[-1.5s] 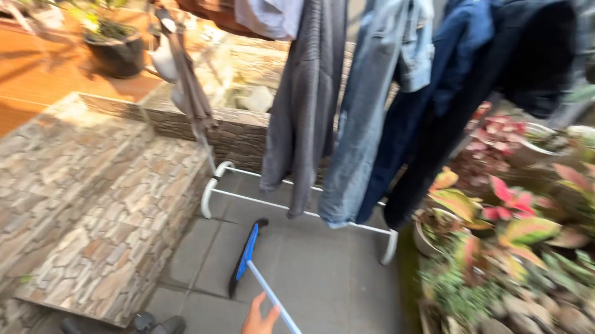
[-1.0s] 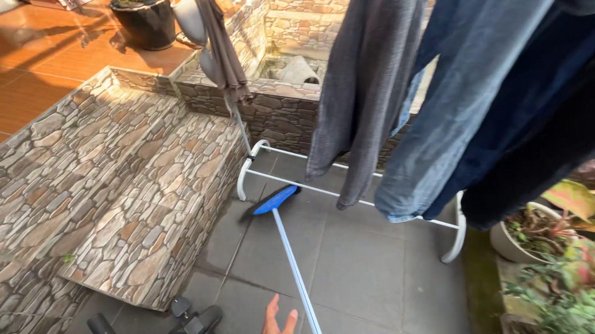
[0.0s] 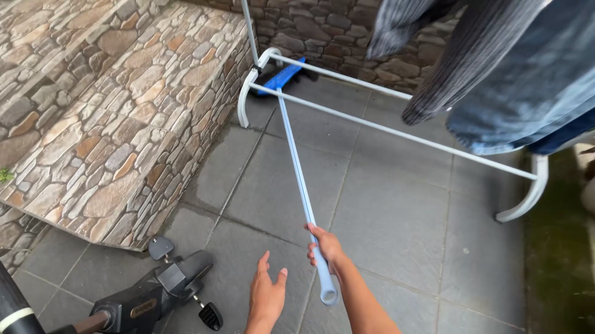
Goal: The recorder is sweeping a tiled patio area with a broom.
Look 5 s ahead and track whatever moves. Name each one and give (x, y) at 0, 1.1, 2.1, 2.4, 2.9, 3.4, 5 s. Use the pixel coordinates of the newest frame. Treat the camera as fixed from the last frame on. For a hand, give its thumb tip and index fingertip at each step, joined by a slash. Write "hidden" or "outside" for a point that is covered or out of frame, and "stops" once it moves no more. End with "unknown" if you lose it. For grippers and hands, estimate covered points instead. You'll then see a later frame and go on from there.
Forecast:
blue broom with black bristles: (297, 162) (294, 177) (362, 256) (388, 282) (367, 241) hidden (392, 326)
left hand: (284, 272)/(265, 254) (278, 277)/(254, 257) outside/(251, 321) outside/(285, 306) outside/(302, 313) (419, 326)/(384, 283) outside/(313, 333)
right hand: (310, 224)/(304, 225) (318, 238)/(320, 252) outside outside outside unknown

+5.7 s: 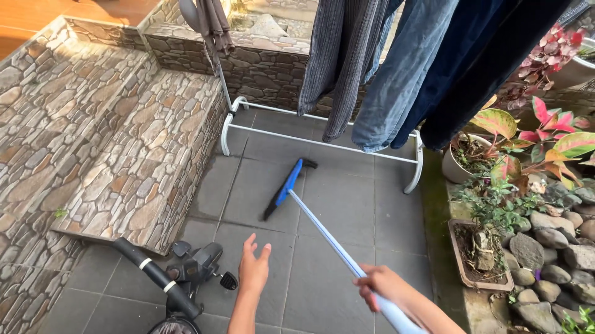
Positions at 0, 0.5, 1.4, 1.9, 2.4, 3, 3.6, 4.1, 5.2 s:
blue broom with black bristles: (323, 230) (288, 229) (391, 260) outside outside outside outside outside outside
left hand: (268, 246)/(252, 234) (280, 249)/(263, 236) (361, 279)/(347, 260) outside/(420, 320) outside outside outside outside outside
right hand: (354, 282)/(352, 283) (321, 266)/(325, 269) (411, 309)/(409, 312) outside outside outside outside outside outside

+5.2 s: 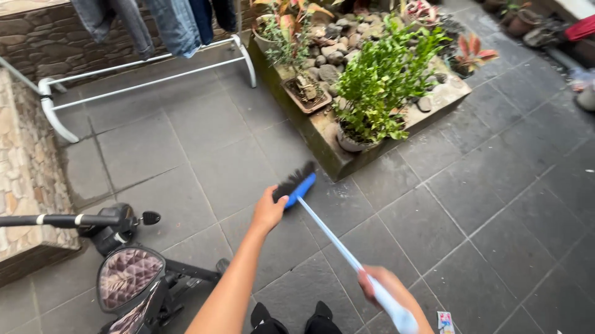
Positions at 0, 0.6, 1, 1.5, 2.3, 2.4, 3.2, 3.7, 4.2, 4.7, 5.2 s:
blue broom with black bristles: (331, 236) (317, 228) (359, 300) (218, 247) (198, 220) (200, 226) (201, 256) (221, 270) outside outside outside
black child's tricycle with quilted seat: (130, 276) (130, 276) (130, 276) (130, 276) (123, 287) (117, 286) (128, 224) (146, 178) (167, 154) stops
left hand: (285, 197)/(274, 184) (295, 245)/(279, 230) (288, 297)/(265, 281) (167, 282)/(120, 283) outside outside (99, 284)/(52, 307) (98, 305)/(43, 312) outside outside outside
right hand: (360, 269)/(366, 282) (339, 253)/(340, 256) (369, 315)/(373, 317) (225, 267)/(231, 267) (193, 241)/(195, 242) (199, 248)/(198, 248) (202, 287)/(205, 290) (221, 291)/(223, 291) outside outside outside

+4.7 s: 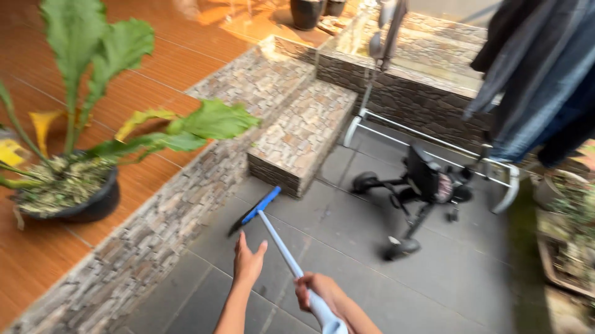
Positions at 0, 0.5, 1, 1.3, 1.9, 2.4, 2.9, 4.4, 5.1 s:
blue broom with black bristles: (282, 247) (267, 246) (237, 225) (293, 270) (258, 295) outside (204, 324) outside outside
left hand: (267, 242)/(240, 230) (237, 245)/(216, 236) (238, 243)/(220, 230) (264, 253)/(245, 237) (291, 316)/(270, 289) outside/(309, 304) outside/(223, 308) outside outside
right hand: (296, 274)/(303, 278) (297, 278)/(306, 288) (250, 259)/(251, 259) (317, 311)/(321, 323) outside outside outside outside outside

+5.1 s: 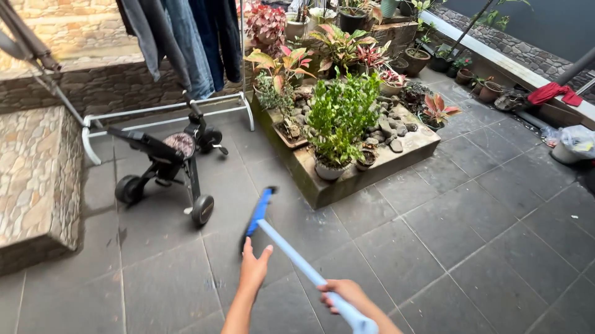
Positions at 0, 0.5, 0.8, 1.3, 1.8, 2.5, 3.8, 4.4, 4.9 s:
blue broom with black bristles: (293, 255) (274, 174) (263, 150) (249, 119) (281, 148) (281, 185) (360, 246) (306, 273) (142, 307)
left hand: (270, 246)/(245, 236) (256, 174)/(238, 167) (277, 163)/(261, 157) (260, 161)/(241, 154) (251, 141)/(240, 144) (256, 190)/(249, 189) (303, 236)/(297, 233) (291, 257)/(283, 254) outside
right hand: (320, 286)/(322, 288) (299, 197)/(298, 201) unknown

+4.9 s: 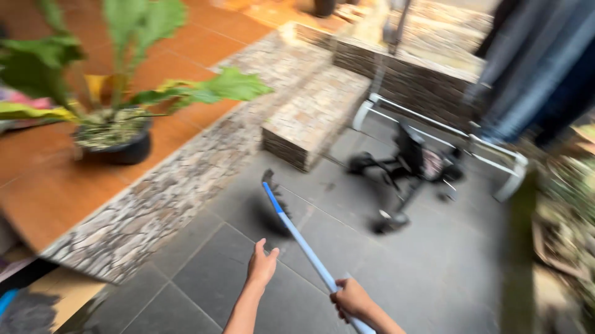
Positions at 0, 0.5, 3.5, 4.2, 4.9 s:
blue broom with black bristles: (309, 252) (279, 196) (275, 168) (259, 154) (197, 232)
left hand: (276, 250)/(263, 240) (210, 282)/(189, 288) (254, 182)/(239, 184) (222, 170)/(206, 173) (189, 211)/(173, 226)
right hand: (334, 296)/(335, 284) (284, 213)/(287, 213) (314, 182)/(315, 181) (258, 166)/(257, 167) (236, 224)/(237, 229)

